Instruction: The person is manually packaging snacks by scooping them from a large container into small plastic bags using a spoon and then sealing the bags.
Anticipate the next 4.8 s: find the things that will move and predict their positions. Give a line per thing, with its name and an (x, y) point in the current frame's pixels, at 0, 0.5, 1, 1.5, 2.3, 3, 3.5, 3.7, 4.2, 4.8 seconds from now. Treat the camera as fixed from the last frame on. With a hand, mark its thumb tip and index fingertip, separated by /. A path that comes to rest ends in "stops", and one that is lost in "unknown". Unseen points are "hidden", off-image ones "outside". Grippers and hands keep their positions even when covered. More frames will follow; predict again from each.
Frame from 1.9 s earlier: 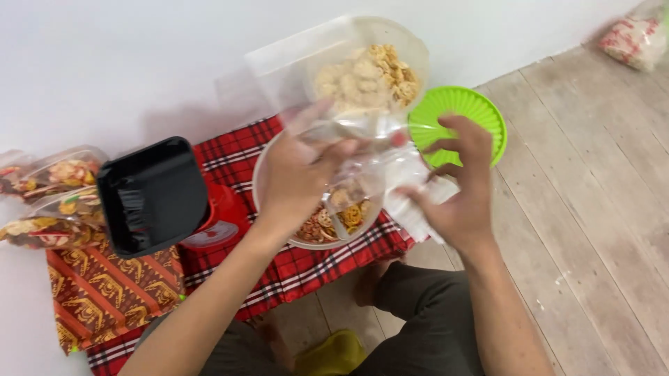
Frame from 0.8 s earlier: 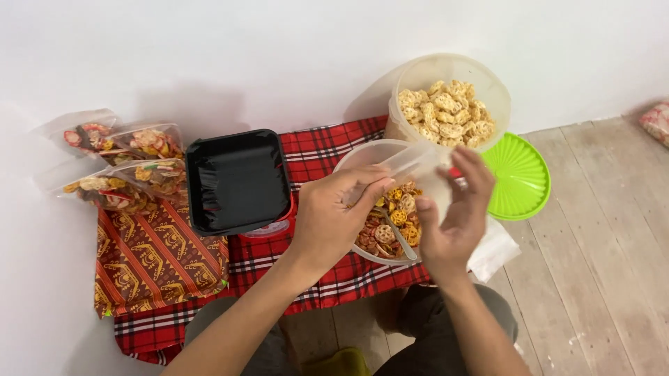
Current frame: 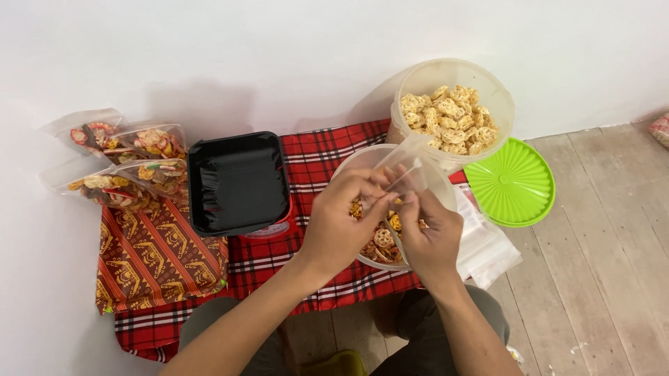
clear plastic zip bag: (402, 172) (404, 176) (398, 177) (386, 176) (382, 212) (371, 173) (364, 186) (363, 189) (352, 172) (339, 176)
left hand: (397, 197)/(389, 190) (385, 197)/(388, 182) (380, 203)/(382, 187) (365, 192)/(364, 188) (389, 281)/(402, 179) (390, 190)/(388, 151) (382, 181)/(383, 148) (388, 182)/(389, 155) (373, 171)/(360, 129) (368, 192)/(350, 121)
right hand: (409, 195)/(398, 173) (393, 199)/(384, 203) (391, 201)/(381, 215) (391, 198)/(387, 221) (390, 211)/(399, 237) (379, 213)/(389, 197) (362, 226)/(364, 217) (397, 228)/(424, 182) (408, 246)/(438, 153) (344, 261)/(387, 147)

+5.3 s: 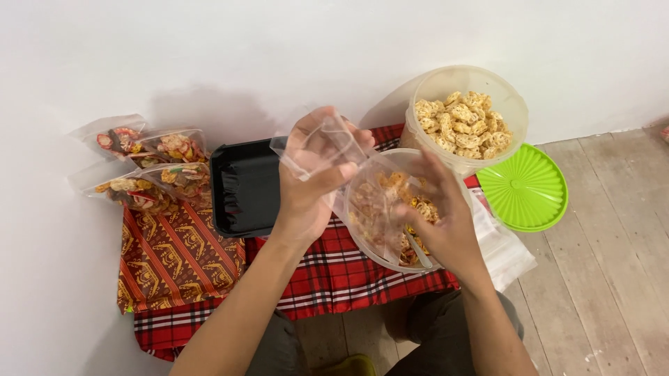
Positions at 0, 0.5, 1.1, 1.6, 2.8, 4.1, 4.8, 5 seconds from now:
clear plastic zip bag: (350, 183) (345, 182) (363, 200) (398, 203) (422, 196) (411, 185) (417, 186) (427, 190)
left hand: (355, 171)/(334, 112) (331, 155)/(310, 106) (362, 174)/(357, 123) (419, 213)/(419, 169) (410, 185)/(432, 166) (360, 156)/(349, 135) (357, 154)/(349, 142) (360, 161)/(352, 145)
right hand: (391, 214)/(421, 150) (411, 194)/(409, 167) (393, 203)/(397, 190) (466, 234)/(447, 198) (455, 206)/(451, 197) (451, 200)/(448, 185) (457, 198)/(459, 181) (477, 194)/(476, 183)

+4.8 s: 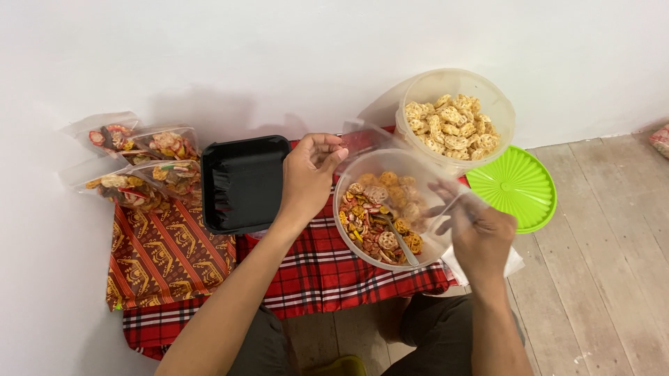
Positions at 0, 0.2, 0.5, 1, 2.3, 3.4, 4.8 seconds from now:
clear plastic zip bag: (402, 183) (412, 187) (423, 191) (425, 199) (439, 209) (429, 203) (397, 184)
left hand: (344, 151)/(337, 139) (347, 158)/(340, 142) (350, 171)/(349, 155) (361, 172)/(355, 171) (369, 193)/(367, 197) (357, 165)/(353, 171) (426, 251)/(445, 186)
right hand: (441, 194)/(442, 177) (460, 191)/(459, 180) (469, 188)/(467, 186) (466, 199)/(463, 194) (491, 199)/(488, 195) (463, 203)/(462, 206) (436, 202)/(438, 202)

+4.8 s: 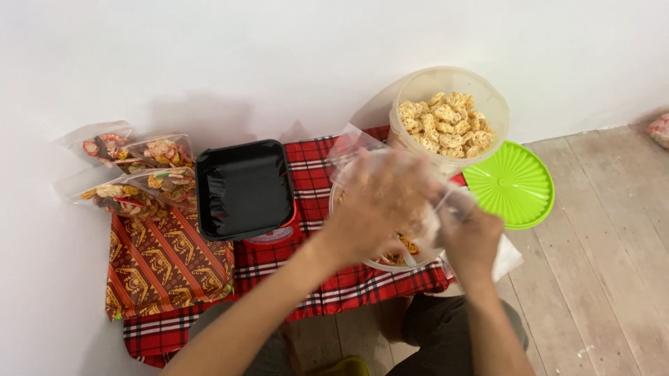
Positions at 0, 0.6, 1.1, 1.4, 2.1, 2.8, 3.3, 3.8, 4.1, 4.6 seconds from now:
clear plastic zip bag: (392, 183) (360, 191) (350, 197) (339, 188) (354, 193) (343, 182) (377, 209) (403, 211) (394, 214) (383, 212)
metal spoon: (403, 249) (403, 249) (383, 241) (421, 188) (409, 198) (404, 185) (501, 193) (606, 151) (489, 238) (383, 231)
left hand: (423, 249)/(439, 183) (411, 215)/(397, 187) (380, 202)/(339, 152) (375, 204)/(315, 157) (389, 222)/(332, 154) (375, 201)/(328, 138) (418, 244)/(386, 184) (441, 244)/(400, 151) (427, 249)/(406, 152) (407, 245)/(404, 151)
right hand: (432, 200)/(434, 199) (427, 219)/(420, 207) (395, 257)/(378, 254) (431, 200)/(424, 194) (421, 192)/(419, 189) (422, 176)/(421, 177) (556, 168)/(554, 160) outside/(655, 201) (538, 224)/(534, 205) (402, 207)/(385, 216)

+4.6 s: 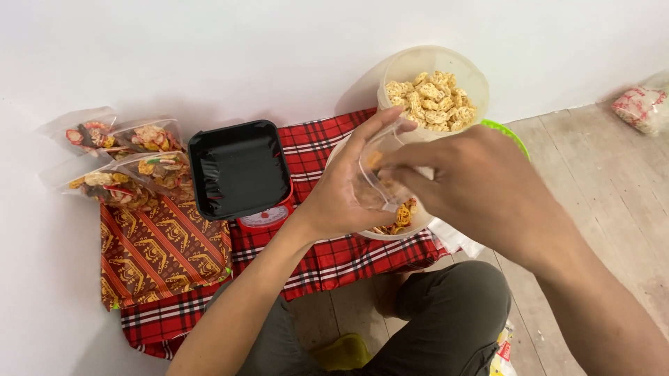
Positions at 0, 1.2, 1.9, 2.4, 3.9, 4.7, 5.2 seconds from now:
clear plastic zip bag: (382, 172) (363, 148) (362, 144) (364, 146) (390, 167) (392, 154) (386, 154)
metal spoon: (389, 175) (404, 165) (401, 163) (401, 162) (496, 139) (451, 124) (446, 114)
left hand: (405, 203)/(399, 112) (378, 160)/(358, 95) (378, 162)/(351, 95) (381, 165)/(352, 95) (415, 206)/(383, 117) (412, 201)/(396, 104) (405, 184)/(395, 108)
right hand: (399, 166)/(383, 177) (402, 167)/(400, 162) (407, 156)/(405, 159) (407, 155)/(405, 157) (547, 115)/(545, 110) (470, 124)/(471, 112) (398, 161)/(403, 202)

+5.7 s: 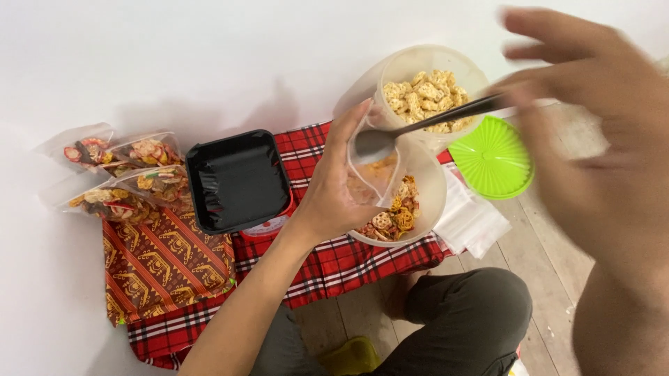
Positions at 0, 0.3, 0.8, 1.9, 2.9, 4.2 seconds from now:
clear plastic zip bag: (374, 165) (344, 148) (359, 161) (361, 157) (357, 157) (364, 157)
metal spoon: (439, 118) (470, 117) (407, 175) (419, 170) (413, 185) (404, 179)
left hand: (403, 185)/(368, 105) (372, 168)/(330, 99) (382, 182)/(340, 102) (381, 175)/(345, 107) (377, 169)/(337, 109) (381, 171)/(345, 109)
right hand: (518, 88)/(499, 86) (550, 129)/(531, 120) (419, 181)/(407, 177) (431, 174)/(426, 171) (427, 189)/(421, 184) (416, 189)/(413, 189)

